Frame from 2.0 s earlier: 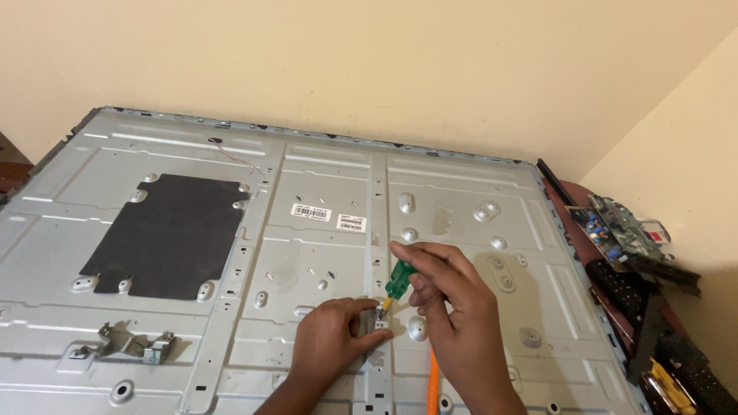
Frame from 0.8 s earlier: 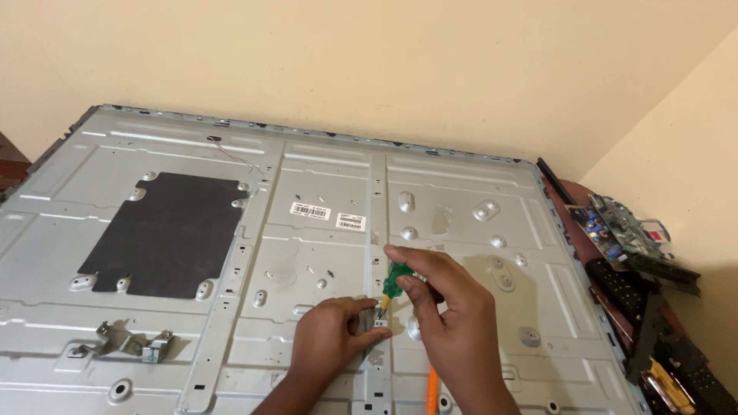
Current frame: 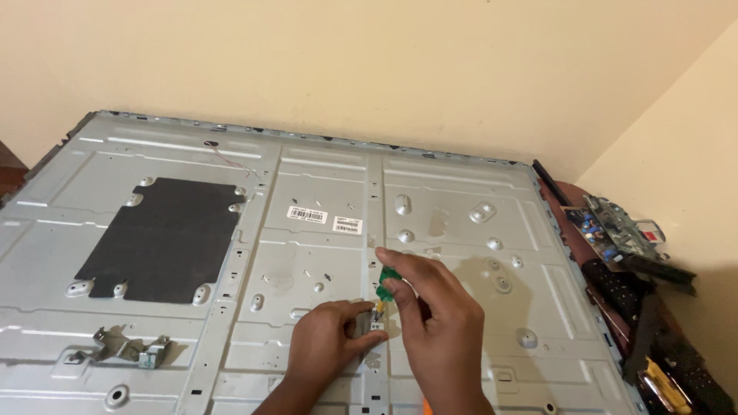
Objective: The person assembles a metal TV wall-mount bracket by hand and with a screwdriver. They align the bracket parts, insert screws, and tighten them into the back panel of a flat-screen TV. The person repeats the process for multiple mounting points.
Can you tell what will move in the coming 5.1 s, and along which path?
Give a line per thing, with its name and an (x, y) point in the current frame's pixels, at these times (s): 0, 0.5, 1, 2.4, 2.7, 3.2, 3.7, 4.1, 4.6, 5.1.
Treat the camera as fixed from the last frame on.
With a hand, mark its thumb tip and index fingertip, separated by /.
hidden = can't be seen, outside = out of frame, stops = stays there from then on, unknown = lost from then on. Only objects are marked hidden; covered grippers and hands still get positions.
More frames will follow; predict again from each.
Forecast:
green-handled screwdriver: (385, 290) (489, 295) (305, 364) (279, 352) (311, 364) stops
small metal mounting bracket: (153, 353) (153, 353) hidden outside outside outside (267, 400) stops
left hand: (383, 337)/(372, 301) (386, 334)/(371, 300) (182, 335)/(184, 312) outside/(225, 395) outside/(283, 374) (287, 411)/(297, 384) (272, 405)/(280, 379) (268, 403)/(276, 376) stops
right hand: (393, 279)/(386, 247) (529, 286)/(560, 248) (284, 385)/(272, 331) (256, 383)/(251, 348) (302, 400)/(299, 370) (361, 391)/(358, 361) outside outside outside outside

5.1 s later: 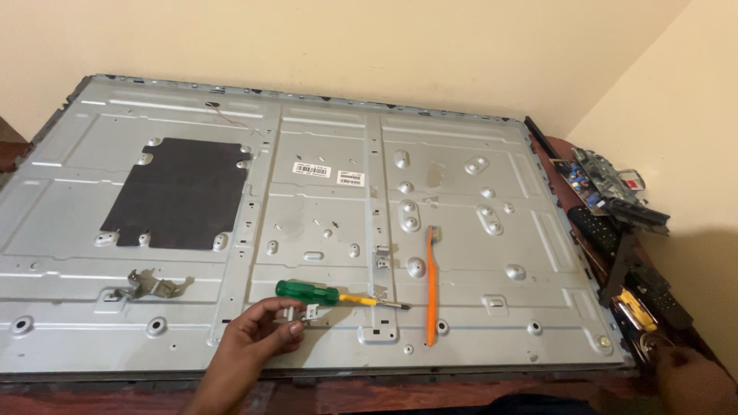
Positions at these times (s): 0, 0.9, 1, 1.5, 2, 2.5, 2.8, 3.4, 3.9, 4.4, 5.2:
small metal mounting bracket: (302, 314) (307, 316) (307, 317) (306, 317) (305, 318) (295, 319) (289, 318) (297, 317) (297, 319) (308, 314) (279, 310)
right hand: (661, 348)/(673, 355) (543, 294)/(549, 287) (517, 296)/(519, 286) (478, 278)/(479, 271) (619, 302)/(621, 296) (681, 369)/(687, 369) (676, 372)/(683, 370) (663, 360)/(675, 357) (658, 358)/(673, 352) (623, 312)/(646, 302) (304, 312)/(304, 297)

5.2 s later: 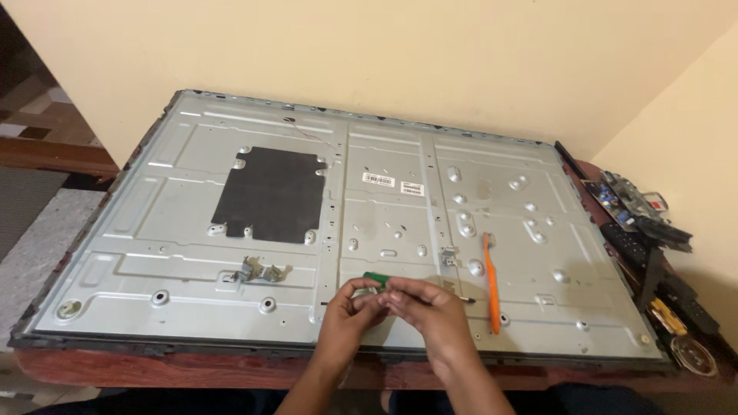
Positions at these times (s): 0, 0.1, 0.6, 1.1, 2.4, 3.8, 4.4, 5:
small metal mounting bracket: (371, 293) (368, 290) (374, 284) (365, 279) (370, 280) stops
left hand: (381, 298)/(381, 286) (376, 294)/(374, 283) (374, 291)/(371, 280) (369, 291)/(364, 273) (359, 281)/(365, 279) stops
right hand: (396, 295)/(390, 283) (391, 287)/(386, 276) (384, 283)/(376, 268) (395, 282)/(385, 279) (369, 292)/(371, 284) (375, 289)/(370, 275) (373, 287)/(372, 275) (372, 285)/(371, 269)

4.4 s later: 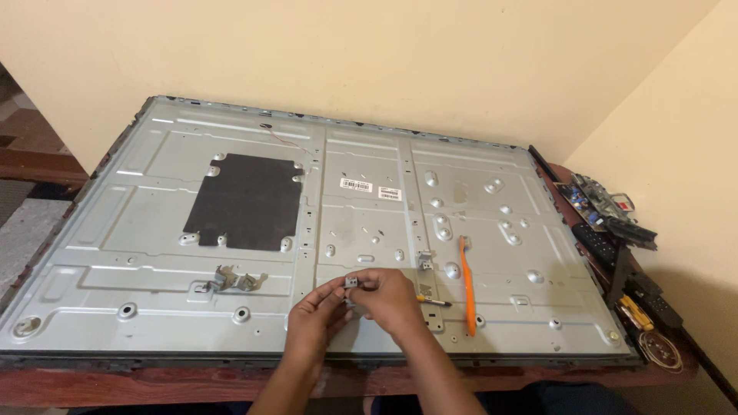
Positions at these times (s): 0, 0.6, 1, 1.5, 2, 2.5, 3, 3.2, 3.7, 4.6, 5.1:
small metal mounting bracket: (352, 284) (348, 282) (343, 283) (343, 282) (343, 282) (342, 287) (340, 284) (338, 285) (336, 286) (341, 288) (344, 292)
left hand: (338, 291)/(345, 282) (336, 292)/(343, 281) (335, 293)/(341, 281) (337, 293)/(340, 280) (338, 291)/(335, 283) (334, 292)/(328, 285) (335, 288)/(326, 285) (333, 289)/(326, 288) stops
right hand: (350, 292)/(349, 281) (349, 290)/(348, 274) (343, 290)/(347, 268) (348, 288)/(346, 266) (348, 286)/(345, 266) (342, 293)/(349, 278) (349, 287)/(351, 278) (347, 289)/(351, 283) (343, 288)/(347, 281) (351, 286)/(352, 281) (347, 293)/(354, 289)

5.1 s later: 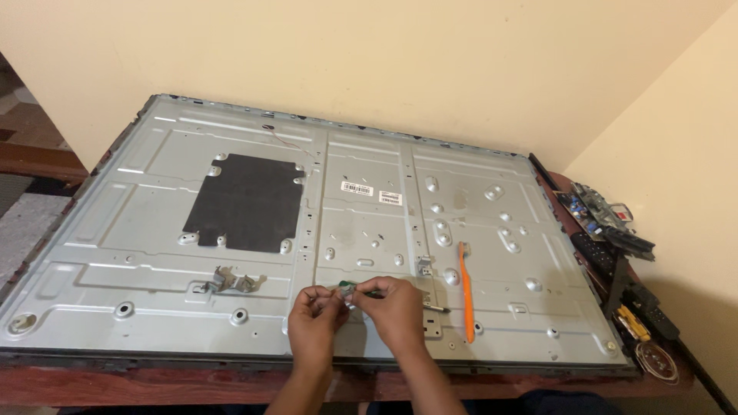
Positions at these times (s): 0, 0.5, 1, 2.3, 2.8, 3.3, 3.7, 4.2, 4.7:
small metal mounting bracket: (347, 295) (346, 300) (347, 300) (347, 295) (351, 294) (352, 292) (342, 300) (335, 274) (309, 251)
left hand: (337, 293)/(331, 294) (338, 297)/(334, 296) (335, 297)/(332, 296) (339, 296)/(335, 298) (343, 297)/(337, 299) (355, 315)/(345, 280) (334, 315)/(335, 293) (328, 287)/(332, 253) (308, 264)/(306, 233)
right hand: (351, 297)/(358, 292) (350, 300)/(356, 299) (347, 299)/(348, 297) (353, 294)/(352, 292) (358, 295)/(355, 281) (356, 293)/(355, 291) (341, 302)/(340, 301) (336, 278)/(337, 274) (355, 249)/(352, 243)

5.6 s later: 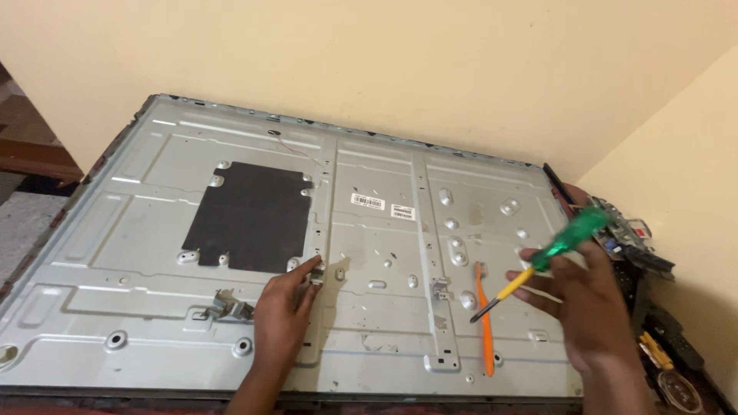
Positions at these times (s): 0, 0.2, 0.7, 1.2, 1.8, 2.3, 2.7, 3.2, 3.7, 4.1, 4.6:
green-handled screwdriver: (542, 259) (560, 280) (498, 282) (334, 222) (318, 221) (309, 223) (306, 228) (308, 231) (304, 239) (299, 233) (307, 236)
left hand: (316, 286)/(314, 255) (312, 283)/(315, 266) (309, 283)/(311, 273) (313, 287)/(300, 256) (311, 285)/(301, 254) (311, 281)/(305, 259) (319, 288)/(308, 255) (315, 288)/(307, 263) (306, 287)/(307, 260) (319, 290)/(307, 265) (319, 283)/(310, 267)
right hand: (562, 263)/(554, 245) (584, 284)/(573, 267) (505, 294)/(514, 267) (347, 252)/(353, 227) (336, 252)/(343, 230) (328, 251)/(334, 230) (325, 256)/(329, 236) (321, 253)/(331, 235) (316, 254)/(333, 232) (303, 247)/(334, 216) (303, 249)/(337, 238)

